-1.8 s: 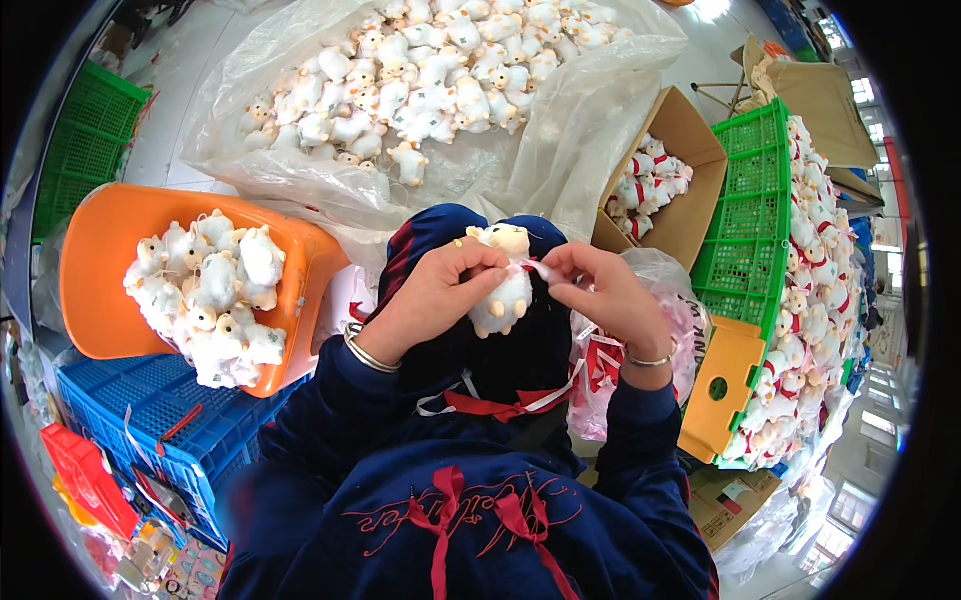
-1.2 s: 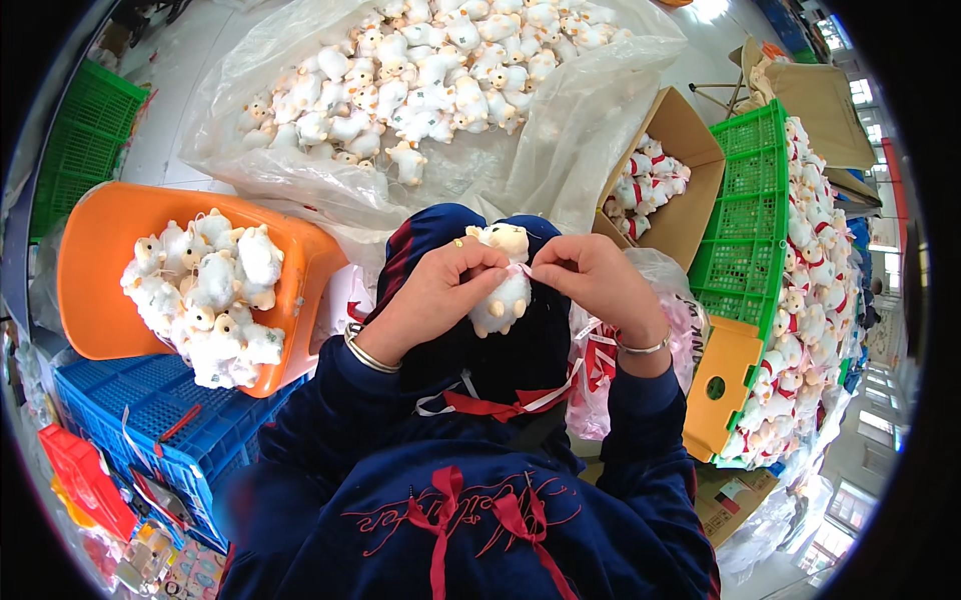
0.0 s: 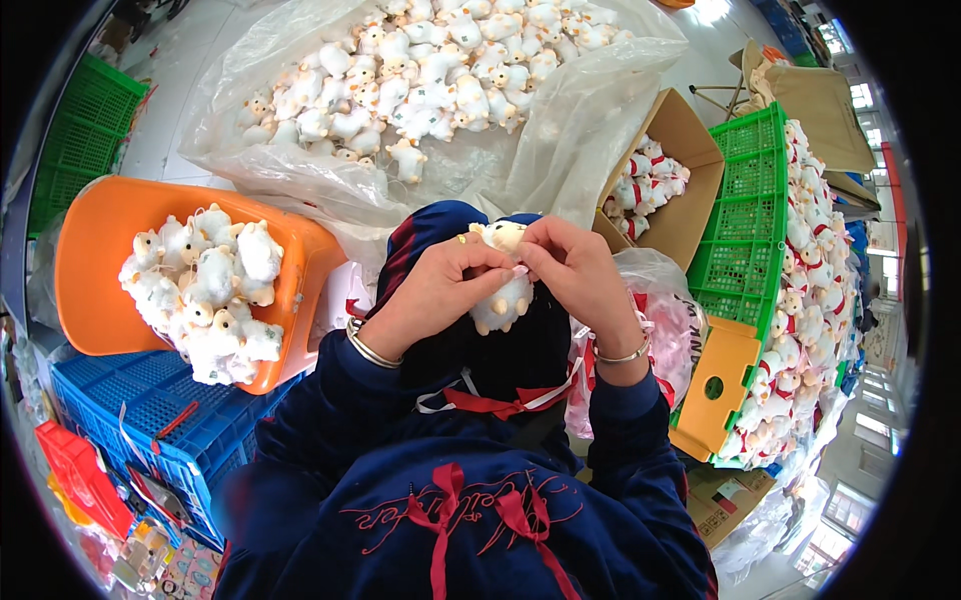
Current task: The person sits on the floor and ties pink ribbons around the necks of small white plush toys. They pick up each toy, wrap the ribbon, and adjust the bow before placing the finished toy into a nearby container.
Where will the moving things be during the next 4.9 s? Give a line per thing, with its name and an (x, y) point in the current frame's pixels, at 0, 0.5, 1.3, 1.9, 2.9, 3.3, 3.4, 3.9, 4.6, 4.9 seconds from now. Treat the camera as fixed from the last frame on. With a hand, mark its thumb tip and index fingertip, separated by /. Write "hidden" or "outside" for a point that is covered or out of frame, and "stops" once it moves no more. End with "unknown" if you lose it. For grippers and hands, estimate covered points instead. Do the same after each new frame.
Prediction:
left hand: (511, 277)/(513, 273) (507, 265)/(506, 268) (502, 265)/(501, 266) (498, 274)/(501, 272) (499, 280)/(501, 267) (497, 279)/(495, 270) (497, 279)/(492, 270) (476, 265)/(471, 268) (488, 259)/(482, 269) (500, 246)/(478, 263)
right hand: (522, 250)/(523, 247) (519, 266)/(521, 263) (518, 272)/(521, 262) (515, 281)/(519, 273) (512, 281)/(517, 273) (514, 281)/(517, 262) (518, 282)/(520, 259) (575, 252)/(575, 235) (539, 300)/(540, 293) (523, 258)/(527, 265)

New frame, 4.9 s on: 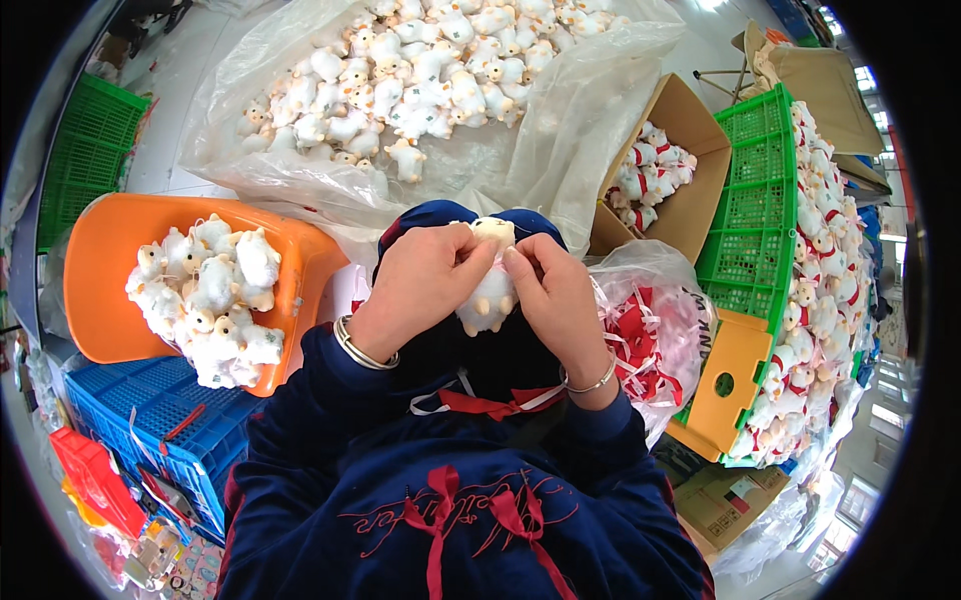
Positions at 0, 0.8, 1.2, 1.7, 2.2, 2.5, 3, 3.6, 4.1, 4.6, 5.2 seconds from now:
pink ribbon with red cape: (497, 261) (494, 259) (492, 258) (496, 259) (492, 257) (491, 257) (485, 258) (478, 264) (488, 274) (492, 276) (506, 286)
left hand: (488, 244)/(468, 262) (481, 252)/(476, 257) (477, 247)/(472, 261) (481, 244)/(473, 259) (477, 260)/(474, 260) (474, 262)/(475, 256) (463, 242)/(461, 247) (465, 253)/(456, 264) (475, 257)/(469, 274) (480, 271)/(469, 285) (495, 283)/(476, 292)
right hand: (512, 255)/(519, 262) (520, 261)/(517, 255) (517, 269)/(519, 255) (537, 275)/(543, 257) (521, 251)/(517, 251) (507, 255)/(508, 259) (512, 255)/(512, 257) (494, 261)/(501, 264) (507, 275)/(507, 277) (516, 292)/(514, 280) (576, 282)/(570, 266)

